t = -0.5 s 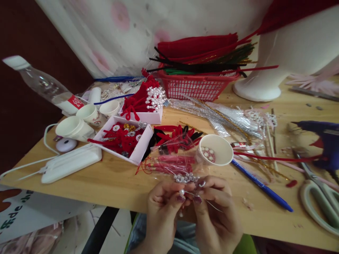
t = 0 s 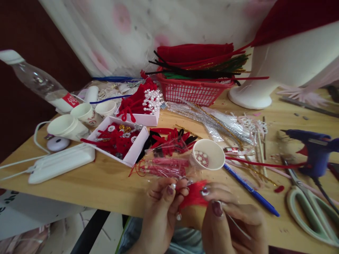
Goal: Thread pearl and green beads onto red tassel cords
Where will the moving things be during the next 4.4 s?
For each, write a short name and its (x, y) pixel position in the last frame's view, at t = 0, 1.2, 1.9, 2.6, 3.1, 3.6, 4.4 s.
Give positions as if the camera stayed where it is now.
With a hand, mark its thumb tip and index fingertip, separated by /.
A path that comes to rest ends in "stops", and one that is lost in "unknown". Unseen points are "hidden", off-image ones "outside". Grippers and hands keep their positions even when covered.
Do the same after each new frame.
red tassel with beaded cord: (194, 194) (196, 191) (199, 191) (209, 208) outside outside hidden
white pearl bead: (173, 186) (173, 188) (178, 195) (177, 192) hidden hidden hidden
left hand: (176, 186)/(171, 183) (175, 186)/(171, 184) (182, 193)/(177, 191) (183, 194)/(171, 191) (268, 208)/(245, 203) unknown
right hand: (212, 201)/(218, 211) (192, 207)/(188, 213) (195, 209)/(192, 217) (242, 196)/(234, 194) (294, 229)/(263, 192) (257, 222)/(254, 224) unknown

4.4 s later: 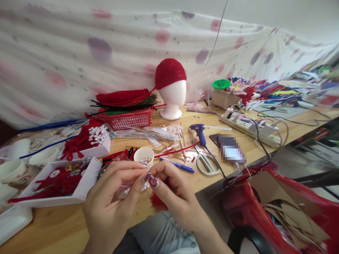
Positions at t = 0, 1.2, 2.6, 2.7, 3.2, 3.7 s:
red tassel with beaded cord: (158, 202) (163, 190) (167, 188) (161, 188) stops
left hand: (143, 173)/(147, 177) (148, 179)/(154, 179) (169, 181)/(174, 184) (170, 184)/(172, 184) (162, 189)/(168, 192) (153, 193)/(161, 192)
right hand: (149, 179)/(148, 183) (157, 173)/(161, 186) (175, 147)/(181, 151) (176, 147)/(181, 150) (177, 153)/(187, 160) (186, 148)/(193, 157)

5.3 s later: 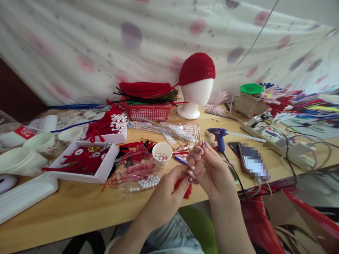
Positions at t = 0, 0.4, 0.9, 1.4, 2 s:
red tassel with beaded cord: (183, 187) (174, 205) (171, 205) (163, 207) (174, 208)
white pearl bead: (191, 172) (187, 174) (184, 176) hidden hidden
left hand: (191, 175)/(195, 170) (186, 180)/(190, 173) (181, 170)/(195, 174) (178, 173)/(181, 186) (177, 172)/(181, 174)
right hand: (201, 147)/(200, 147) (192, 149)/(192, 149) (190, 149)/(190, 150) (177, 156)/(177, 159) (178, 160)/(179, 162)

